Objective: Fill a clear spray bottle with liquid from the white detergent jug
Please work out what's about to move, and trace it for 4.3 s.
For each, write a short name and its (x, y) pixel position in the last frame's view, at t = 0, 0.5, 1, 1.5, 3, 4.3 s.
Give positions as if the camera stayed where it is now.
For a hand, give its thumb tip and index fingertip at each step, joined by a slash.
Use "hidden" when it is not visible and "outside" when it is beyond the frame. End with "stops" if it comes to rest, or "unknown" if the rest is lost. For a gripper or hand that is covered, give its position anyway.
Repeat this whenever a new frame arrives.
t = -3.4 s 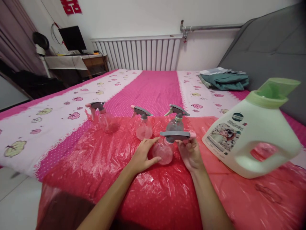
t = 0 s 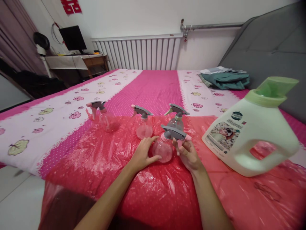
clear pink spray bottle with grey trigger head: (165, 144) (165, 144) (164, 144) (163, 144) (164, 146) (150, 151)
left hand: (163, 156)/(158, 138) (162, 156)/(158, 137) (162, 156)/(158, 137) (162, 155)/(158, 137) (162, 154)/(159, 136) (152, 161)/(152, 141)
right hand: (178, 147)/(175, 140) (172, 148)/(171, 133) (168, 150)/(168, 132) (164, 150)/(169, 133) (172, 140)/(170, 131) (153, 141)/(157, 142)

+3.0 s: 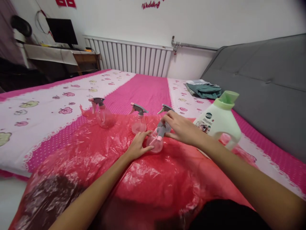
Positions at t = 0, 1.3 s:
clear pink spray bottle with grey trigger head: (157, 139) (145, 141)
left hand: (154, 146)/(152, 132) (146, 150)/(146, 135)
right hand: (164, 132)/(163, 125) (149, 132)/(152, 133)

